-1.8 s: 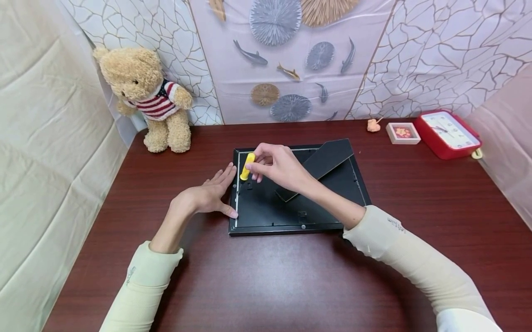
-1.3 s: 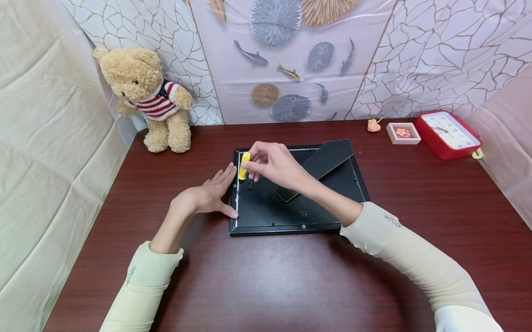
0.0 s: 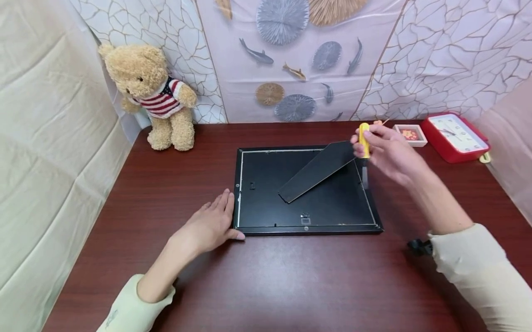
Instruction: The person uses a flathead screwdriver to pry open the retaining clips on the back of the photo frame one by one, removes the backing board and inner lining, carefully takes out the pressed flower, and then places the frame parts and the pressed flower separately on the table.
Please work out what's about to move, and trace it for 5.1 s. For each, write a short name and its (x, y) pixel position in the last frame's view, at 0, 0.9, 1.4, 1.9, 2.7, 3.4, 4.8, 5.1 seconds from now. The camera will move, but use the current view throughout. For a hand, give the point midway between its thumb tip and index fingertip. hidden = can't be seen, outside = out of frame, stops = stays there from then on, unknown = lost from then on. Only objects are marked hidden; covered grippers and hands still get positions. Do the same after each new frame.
black photo frame: (304, 188) (306, 190) (302, 198) stops
yellow-handled flathead screwdriver: (365, 154) (370, 145) (385, 167) (387, 190) (380, 228) (359, 170) (287, 165) (283, 166)
left hand: (244, 212) (241, 212) (227, 202) (230, 192) (253, 182) (261, 176) (260, 175) unknown
right hand: (362, 133) (358, 147) (374, 175) (382, 199) (376, 246) (346, 176) (298, 163) (295, 166)

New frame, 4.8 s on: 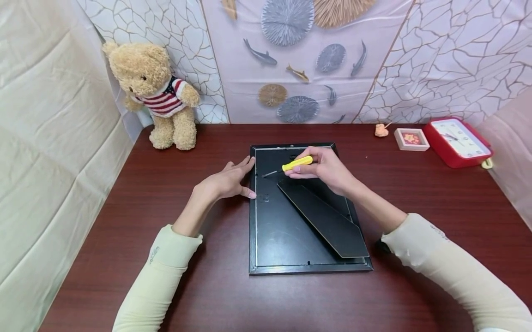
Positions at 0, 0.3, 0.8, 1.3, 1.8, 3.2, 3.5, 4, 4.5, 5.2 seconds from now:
yellow-handled flathead screwdriver: (288, 167) (285, 168) (284, 168) (283, 166) (282, 163) (275, 156) (274, 156) (271, 155) (268, 153) (264, 152)
right hand: (300, 165) (296, 168) (298, 168) (296, 166) (293, 163) (281, 156) (279, 155) (275, 155) (271, 153) (267, 154)

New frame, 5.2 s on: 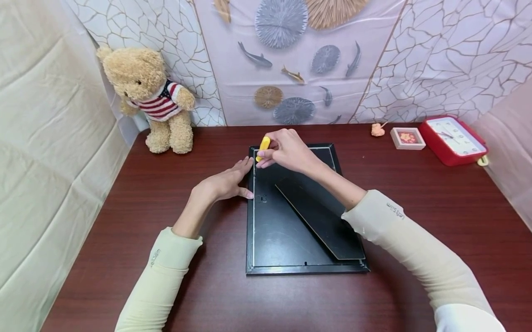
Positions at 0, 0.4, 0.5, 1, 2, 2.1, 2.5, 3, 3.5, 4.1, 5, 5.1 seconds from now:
yellow-handled flathead screwdriver: (261, 154) (271, 158) (281, 158) (309, 190) (294, 202) (291, 204) (281, 210) (280, 211) (277, 210) (273, 207) (353, 157) (360, 152)
left hand: (259, 176) (259, 176) (259, 177) (256, 200) unknown
right hand: (264, 156) (276, 160) (288, 163) (318, 192) (304, 205) (300, 207) (292, 214) (291, 214) (288, 212) (281, 211) unknown

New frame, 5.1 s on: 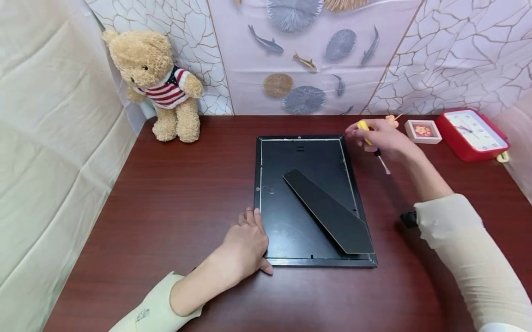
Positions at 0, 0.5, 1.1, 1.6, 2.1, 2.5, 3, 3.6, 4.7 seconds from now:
black photo frame: (308, 198) (305, 196) (303, 192) (302, 191) (302, 188) (307, 189) (311, 189) stops
yellow-handled flathead screwdriver: (372, 145) (353, 138) (366, 150) (376, 165) (383, 180) (386, 192) (392, 213) (394, 189) (315, 158)
left hand: (271, 239) (261, 231) (241, 207) (230, 203) (235, 199) (245, 189) (251, 178) (257, 173) (257, 181)
right hand: (349, 131) (342, 140) (363, 150) (377, 169) (387, 186) (389, 201) (395, 222) (384, 201) (323, 158)

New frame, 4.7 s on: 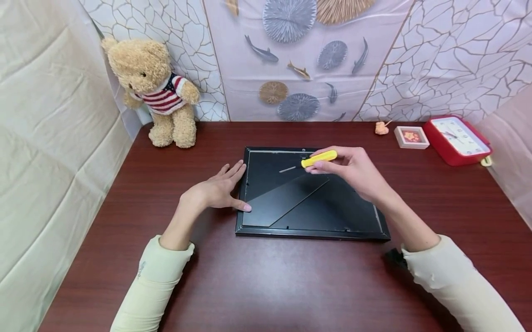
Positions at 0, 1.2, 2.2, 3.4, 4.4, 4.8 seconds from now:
yellow-handled flathead screwdriver: (309, 162) (276, 173) (277, 172) (272, 174) (268, 169) (266, 169)
right hand: (317, 162) (290, 172) (289, 174) (283, 174) (277, 167) (274, 166)

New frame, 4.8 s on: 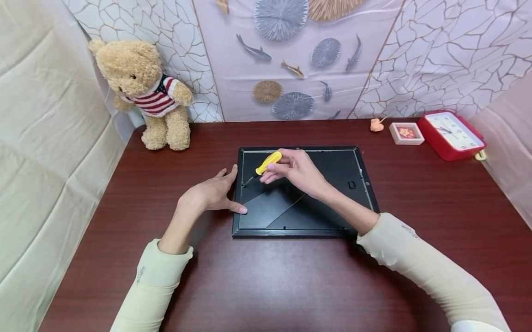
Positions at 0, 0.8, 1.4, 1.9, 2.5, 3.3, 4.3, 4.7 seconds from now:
yellow-handled flathead screwdriver: (262, 170) (258, 166) (256, 165) (250, 164) (246, 164) (259, 167) (253, 168) (249, 166)
right hand: (270, 166) (263, 165) (261, 164) (254, 163) (248, 161) (265, 166) (258, 169) (252, 168)

